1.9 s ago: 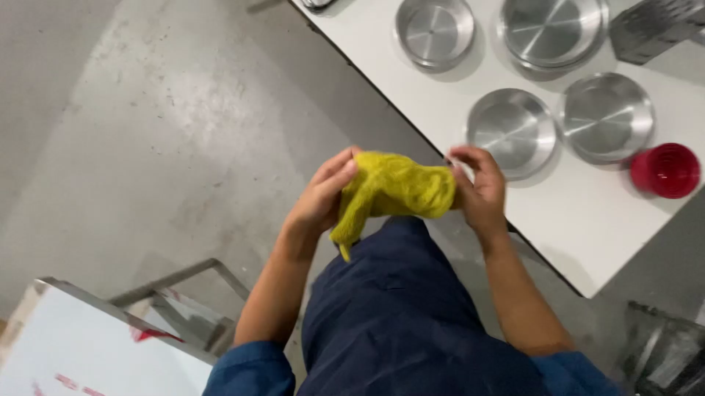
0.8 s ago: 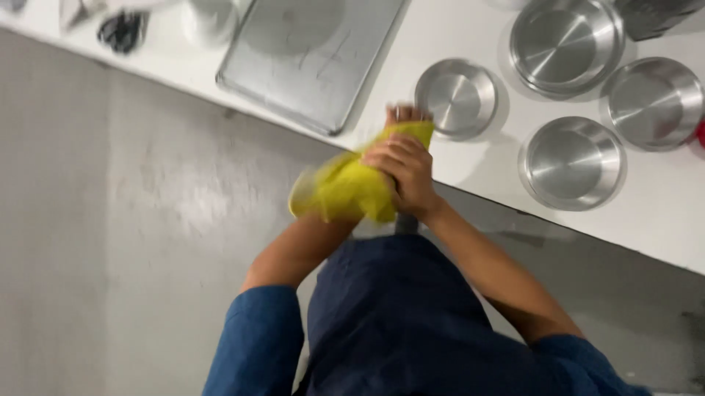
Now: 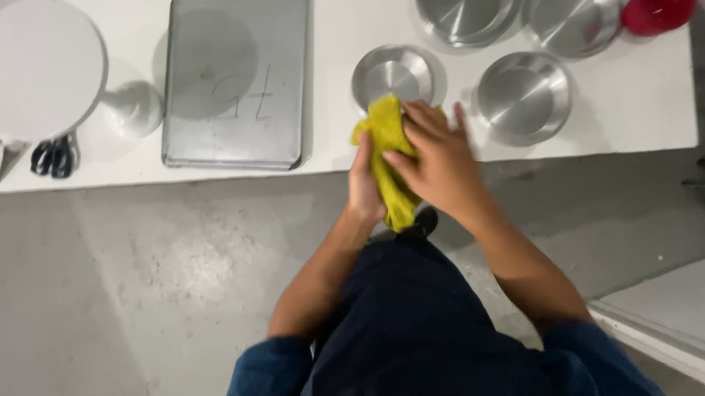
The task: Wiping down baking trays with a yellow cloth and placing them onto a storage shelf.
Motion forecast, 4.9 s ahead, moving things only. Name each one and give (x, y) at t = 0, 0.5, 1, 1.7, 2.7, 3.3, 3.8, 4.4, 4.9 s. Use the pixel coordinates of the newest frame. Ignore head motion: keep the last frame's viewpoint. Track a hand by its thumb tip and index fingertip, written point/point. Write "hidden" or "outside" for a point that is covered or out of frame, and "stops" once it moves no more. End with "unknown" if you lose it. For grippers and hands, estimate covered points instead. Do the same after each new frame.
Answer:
yellow cloth: (391, 160) (481, 177) (607, 104) (624, 81) outside (698, 83) (632, 38) (628, 54) (663, 70)
left hand: (357, 136)/(396, 123) (462, 121)/(504, 101) (534, 92)/(557, 79) (613, 61)/(603, 72) (693, 73)/(672, 92) (619, 55)/(609, 73) (543, 38)/(532, 59) (539, 60)/(528, 59) (550, 58)/(542, 39)
right hand: (390, 150)/(398, 113) (559, 54)/(527, 43) (601, 103)/(566, 69) (658, 78)/(637, 70) outside outside outside outside outside

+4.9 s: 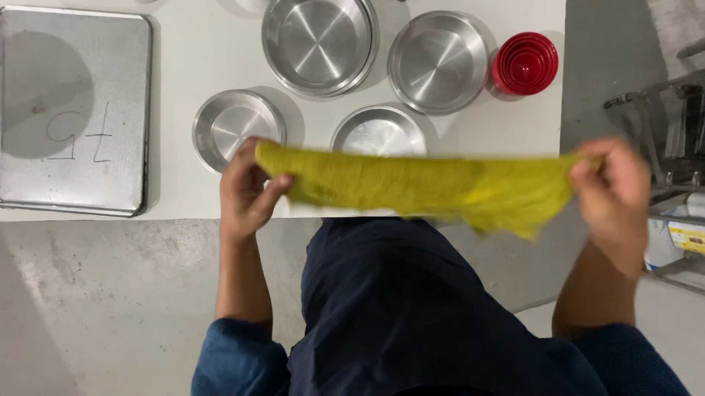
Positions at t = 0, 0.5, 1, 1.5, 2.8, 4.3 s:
yellow cloth: (424, 187) (407, 149) (408, 165) (290, 228) (21, 321) outside
left hand: (291, 172)/(280, 150) (294, 153)/(294, 139) (278, 188)/(282, 184) (216, 253)/(203, 261) outside outside
right hand: (557, 174)/(552, 168) (506, 161)/(502, 153) (520, 151)/(521, 138) (359, 188)/(336, 170) (88, 244)/(91, 241) (26, 115)/(50, 119)

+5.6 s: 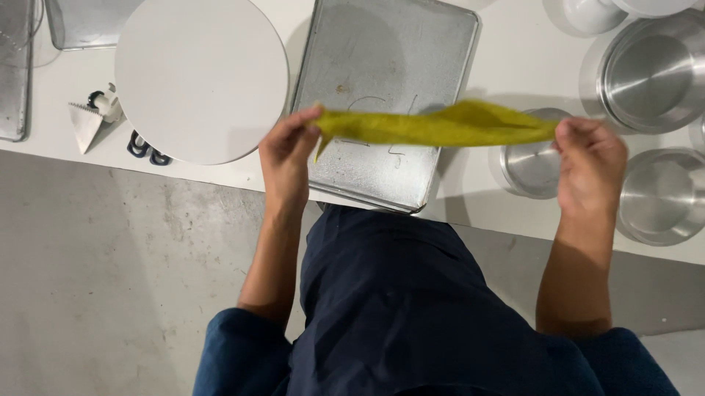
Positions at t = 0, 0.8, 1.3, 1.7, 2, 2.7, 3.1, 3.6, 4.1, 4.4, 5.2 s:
yellow cloth: (438, 126) (456, 133) (454, 116) (443, 128) (444, 145) (472, 136) (464, 163) (474, 148) (474, 155) (480, 152) (496, 166)
white cake stand: (202, 79) (202, 79) (202, 79) (202, 79) (202, 79) (202, 79) (202, 79) (202, 79) (202, 79) (202, 79) outside
left hand: (316, 129)/(317, 114) (288, 110)/(271, 92) (382, 104)/(371, 72) (441, 166)/(442, 140) (411, 157)/(384, 91) (429, 128)/(423, 123) (488, 128)/(497, 118) (412, 123)/(422, 110) (387, 162)/(375, 158) (305, 177)/(309, 174) (201, 46)/(182, 25)
right hand: (556, 130)/(563, 123) (628, 144)/(619, 138) (560, 115)/(542, 117) (453, 139)/(458, 114) (495, 123)/(485, 121) (520, 124)/(516, 121) (485, 190)/(479, 139) (532, 134)/(492, 114) (553, 141)/(518, 129) (554, 150)/(521, 129) (558, 178)/(529, 149)

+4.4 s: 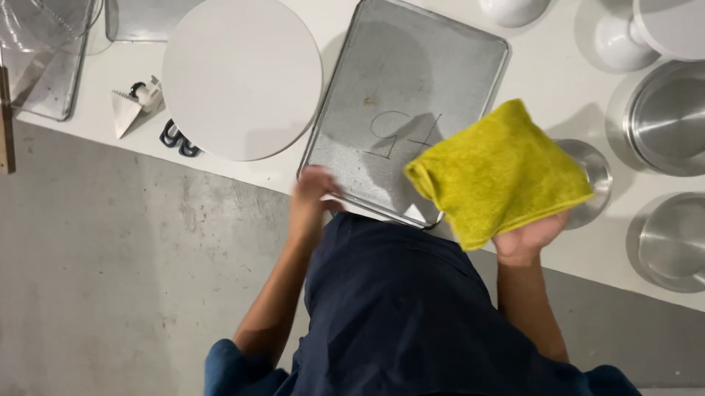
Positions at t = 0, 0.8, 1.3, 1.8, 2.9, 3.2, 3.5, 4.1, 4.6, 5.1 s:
yellow cloth: (498, 176) (513, 191) (506, 211) (547, 189) (378, 169) (382, 129) (402, 81) (411, 73) (393, 159) (359, 161)
white cake stand: (242, 77) (256, 5) outside hidden hidden hidden hidden hidden hidden hidden
left hand: (324, 182)/(328, 180) (241, 51)/(226, 29) (272, 28)/(281, 21) (317, 177)/(308, 171) (314, 180)/(316, 180) (316, 176)/(314, 172) stops
right hand: (574, 181)/(542, 158) (575, 209)/(548, 178) (549, 242)/(537, 208) (598, 217)/(578, 172) (352, 196)/(348, 168) (357, 140)/(358, 114) (372, 89)/(373, 67) (377, 69)/(384, 46) (375, 175)/(373, 151) (342, 169)/(338, 146)

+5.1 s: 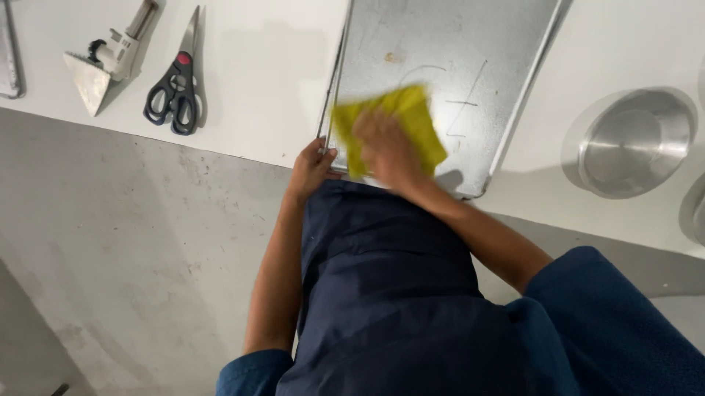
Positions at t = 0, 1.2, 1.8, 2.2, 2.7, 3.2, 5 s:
yellow cloth: (389, 132) outside (568, 40) (477, 156) (380, 136) (497, 128) outside
metal baking tray marked 75: (441, 68) (450, 75) (442, 79) (450, 77) (445, 85) (448, 85) (439, 44)
left hand: (335, 149)/(336, 143) (320, 141)/(326, 142) (324, 143)/(327, 142) (325, 140)/(329, 141) (314, 135)/(328, 141) stops
right hand: (369, 143)/(363, 114) outside (554, 29)/(582, 3) (454, 177)/(458, 149) (358, 174)/(340, 151) (468, 151)/(477, 113) outside

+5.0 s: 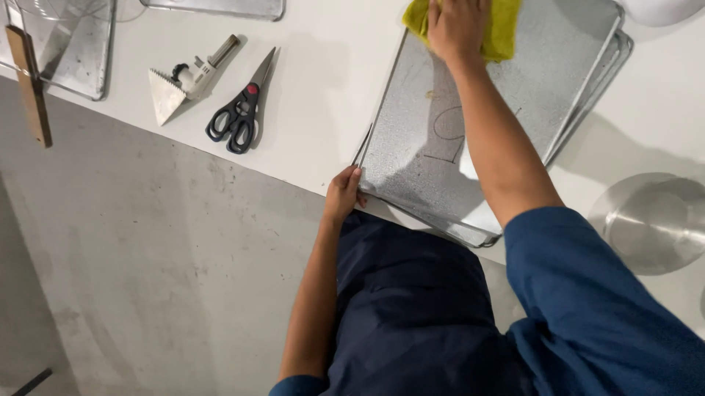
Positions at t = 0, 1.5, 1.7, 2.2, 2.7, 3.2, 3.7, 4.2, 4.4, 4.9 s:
yellow cloth: (463, 20) (468, 30) (526, 46) (587, 106) (526, 197) (468, 264) (424, 261) (397, 214) (381, 189) (418, 137)
metal baking tray marked 75: (485, 110) (485, 124) (488, 133) (477, 132) (479, 140) (483, 167) (474, 180) (473, 166) (474, 167) (496, 154)
left hand: (359, 170)/(365, 175) (357, 178)/(358, 173) (358, 179)/(361, 175) (359, 175)/(363, 173) (361, 176)/(365, 173) (362, 171)/(365, 168) (360, 170)/(368, 167) (354, 165)/(365, 163) (347, 157)/(367, 168) (357, 171)/(363, 166)
right hand: outside (461, 11)/outside (517, 35)/(529, 9) (607, 95)/(620, 75) (527, 203)/(550, 182) (474, 277)/(481, 262) (429, 282)/(432, 267) (373, 213)/(376, 192) (357, 191)/(351, 169) (396, 143)/(406, 120)

